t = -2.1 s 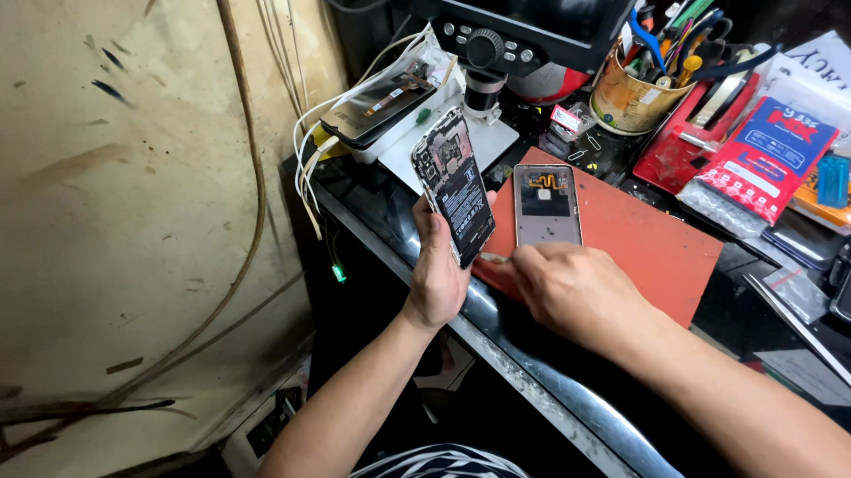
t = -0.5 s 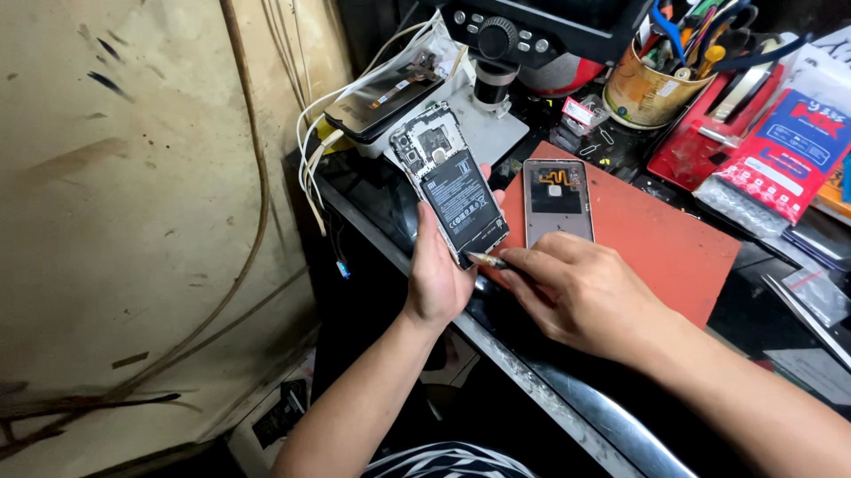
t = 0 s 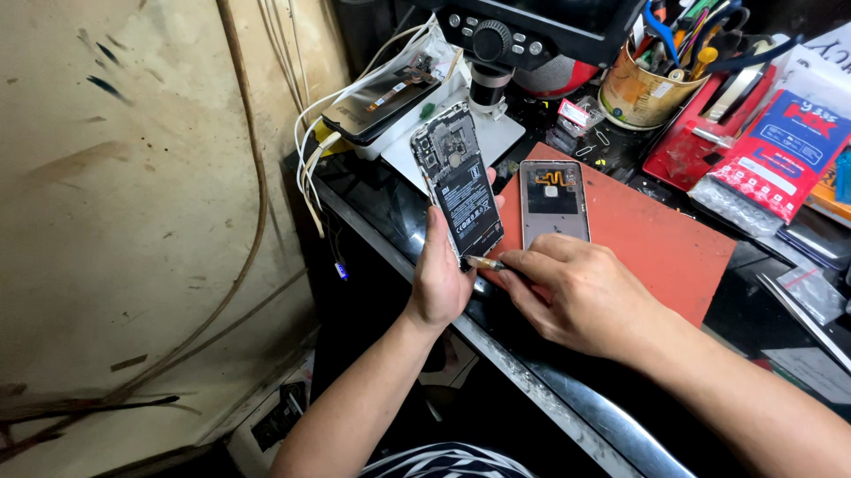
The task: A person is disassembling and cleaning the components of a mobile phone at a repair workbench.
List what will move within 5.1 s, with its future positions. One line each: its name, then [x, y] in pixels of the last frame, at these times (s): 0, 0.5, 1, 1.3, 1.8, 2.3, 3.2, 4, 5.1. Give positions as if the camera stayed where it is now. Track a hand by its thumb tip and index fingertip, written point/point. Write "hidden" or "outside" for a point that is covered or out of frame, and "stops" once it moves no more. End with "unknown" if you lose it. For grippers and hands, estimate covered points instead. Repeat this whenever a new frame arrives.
left hand: [429, 211]/[457, 171] [449, 209]/[456, 163] [446, 207]/[450, 163] [443, 206]/[448, 164] [443, 206]/[448, 163] [431, 206]/[448, 167] [430, 206]/[446, 168] [444, 207]/[449, 162] [443, 208]/[446, 165]
right hand: [501, 279]/[497, 267] [513, 277]/[508, 273] [512, 274]/[511, 240] [509, 275]/[506, 243] [499, 277]/[498, 248] [499, 275]/[493, 260] [499, 286]/[491, 268] [507, 289]/[499, 267] [510, 285]/[501, 253]

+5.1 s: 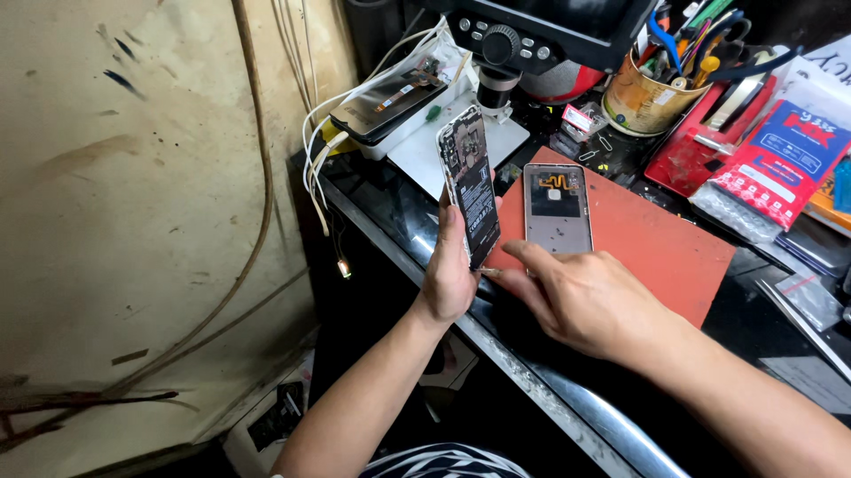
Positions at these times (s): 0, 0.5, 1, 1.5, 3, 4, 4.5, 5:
small thin cleaning brush: [491, 272] [512, 277] [507, 279] [495, 270] hidden hidden hidden hidden
left hand: [449, 209]/[452, 167] [446, 209]/[449, 170] [446, 208]/[452, 172] [445, 202]/[451, 163] [436, 213]/[455, 172] [439, 210]/[460, 174] stops
right hand: [514, 286]/[506, 255] [509, 288]/[501, 241] [503, 296]/[493, 260] [507, 283]/[501, 265] [590, 253]/[584, 249] unknown

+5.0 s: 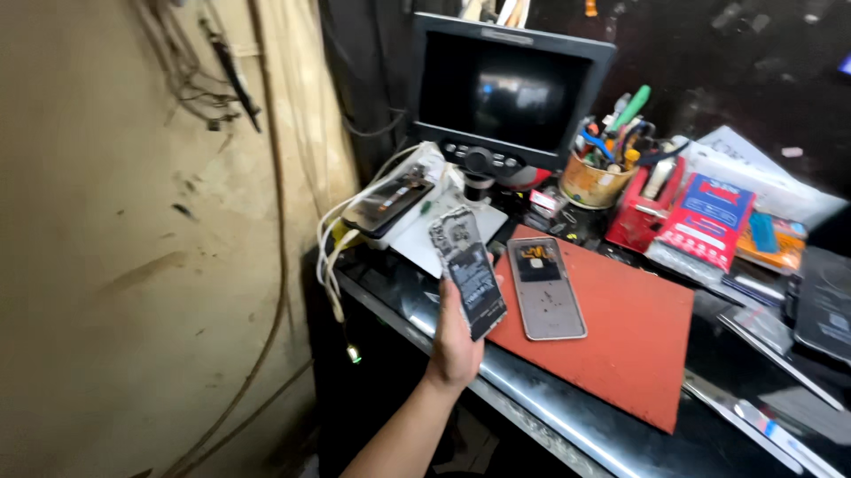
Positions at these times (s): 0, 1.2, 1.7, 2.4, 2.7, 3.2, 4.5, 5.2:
opened smartphone with exposed battery: [468, 272] [579, 221] [566, 226] [561, 235] [576, 228] [576, 227] [579, 231] [603, 264]
small thin cleaning brush: hidden [655, 351] [677, 376] [668, 310] [672, 319] [647, 335] [657, 327] [685, 332]
left hand: [446, 283]/[460, 253] [551, 206]/[590, 216] [538, 213]/[571, 207] [537, 219]/[572, 224] [557, 209]/[586, 212] [549, 215]/[585, 204] [546, 221]/[589, 213] [578, 250]/[611, 254]
right hand: outside/[661, 462] [644, 352]/[652, 323] [673, 384]/[677, 339] [692, 343]/[679, 318] [691, 356]/[678, 326] [658, 355]/[659, 341] [663, 351]/[665, 331] [708, 362]/[705, 324]

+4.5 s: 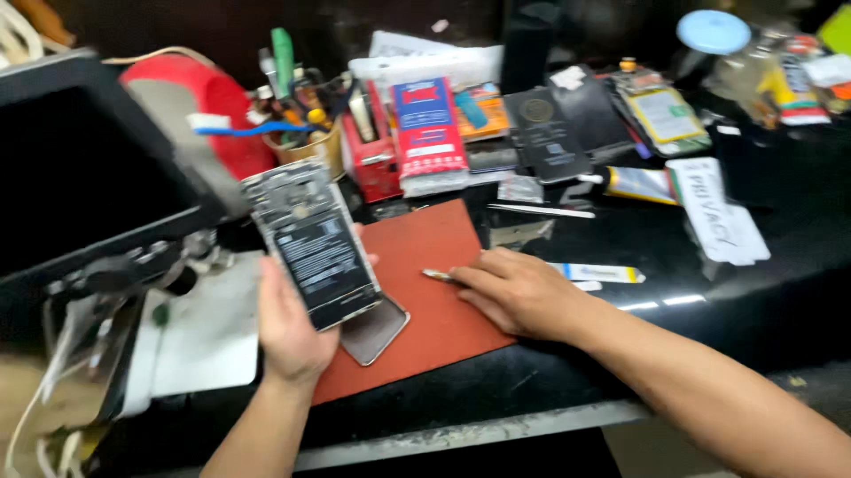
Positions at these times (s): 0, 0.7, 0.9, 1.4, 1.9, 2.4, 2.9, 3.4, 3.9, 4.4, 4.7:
opened smartphone with exposed battery: [312, 244] [351, 272] [393, 309] [734, 437] outside outside hidden hidden hidden hidden hidden
small thin cleaning brush: [443, 276] [464, 265] [548, 278] outside hidden hidden hidden hidden hidden hidden hidden
left hand: [269, 264]/[309, 218] [312, 284]/[354, 249] [391, 331]/[393, 292] outside/[713, 411] unknown
right hand: [461, 295]/[451, 274] [494, 276]/[471, 248] [576, 286]/[553, 254] outside unknown

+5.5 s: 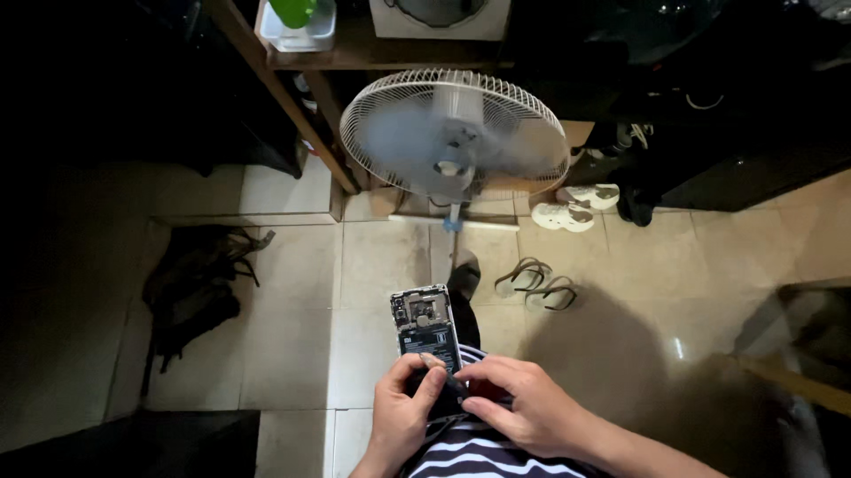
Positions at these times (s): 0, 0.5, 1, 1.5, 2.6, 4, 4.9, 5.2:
opened smartphone with exposed battery: [428, 344] [391, 366] [291, 428] outside outside outside outside outside
small thin cleaning brush: [449, 377] [406, 398] outside outside outside outside outside outside
left hand: [440, 372]/[440, 371] [406, 391]/[407, 391] [308, 463]/[316, 453] outside outside outside outside outside
right hand: [465, 403]/[456, 381] [428, 419]/[419, 402] outside/[298, 464] outside outside outside outside outside

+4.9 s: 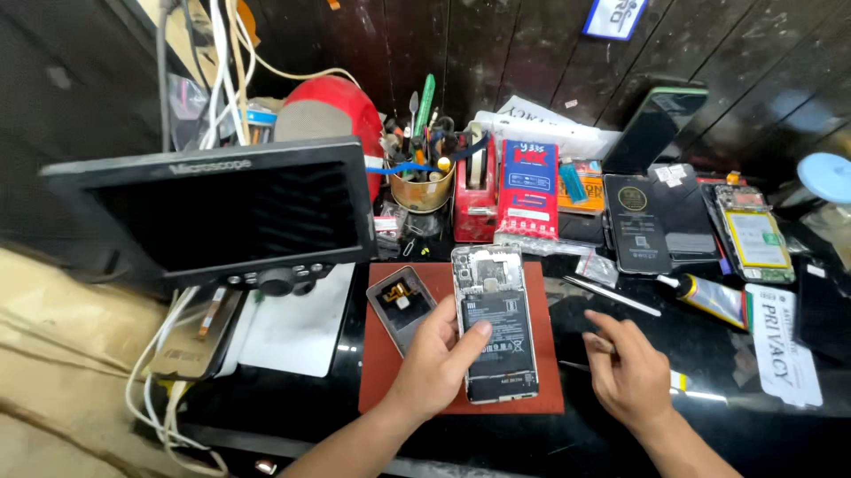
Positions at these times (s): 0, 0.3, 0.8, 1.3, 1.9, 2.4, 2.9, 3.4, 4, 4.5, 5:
opened smartphone with exposed battery: [495, 323] [481, 330] [433, 331] [441, 293] [445, 275] [449, 268] [455, 271] [457, 275] stops
small thin cleaning brush: [602, 341] [612, 320] [601, 308] [584, 317] stops
flat pry tool with white, blue and yellow handle: [675, 381] [668, 374] [656, 364] [645, 355] [650, 327] [542, 377] [559, 377] [543, 390] [543, 396] [533, 400] [547, 347]
left hand: [488, 331]/[496, 305] [475, 341]/[482, 314] [432, 335]/[426, 298] [439, 300]/[432, 264] [445, 282]/[443, 254] [453, 276]/[436, 246] [459, 279]/[444, 249] [465, 283]/[450, 256] [465, 283]/[452, 262] [468, 286]/[457, 263] [460, 282]/[449, 258]
right hand: [592, 343]/[590, 322] [607, 313]/[611, 291] [592, 325]/[584, 300] [638, 360]/[636, 341] [645, 319]/[647, 299] [526, 350]/[517, 337] [541, 344]/[530, 341] [517, 352]/[508, 355] [514, 355]/[505, 358] [507, 358]/[504, 361] [521, 353]/[518, 336]

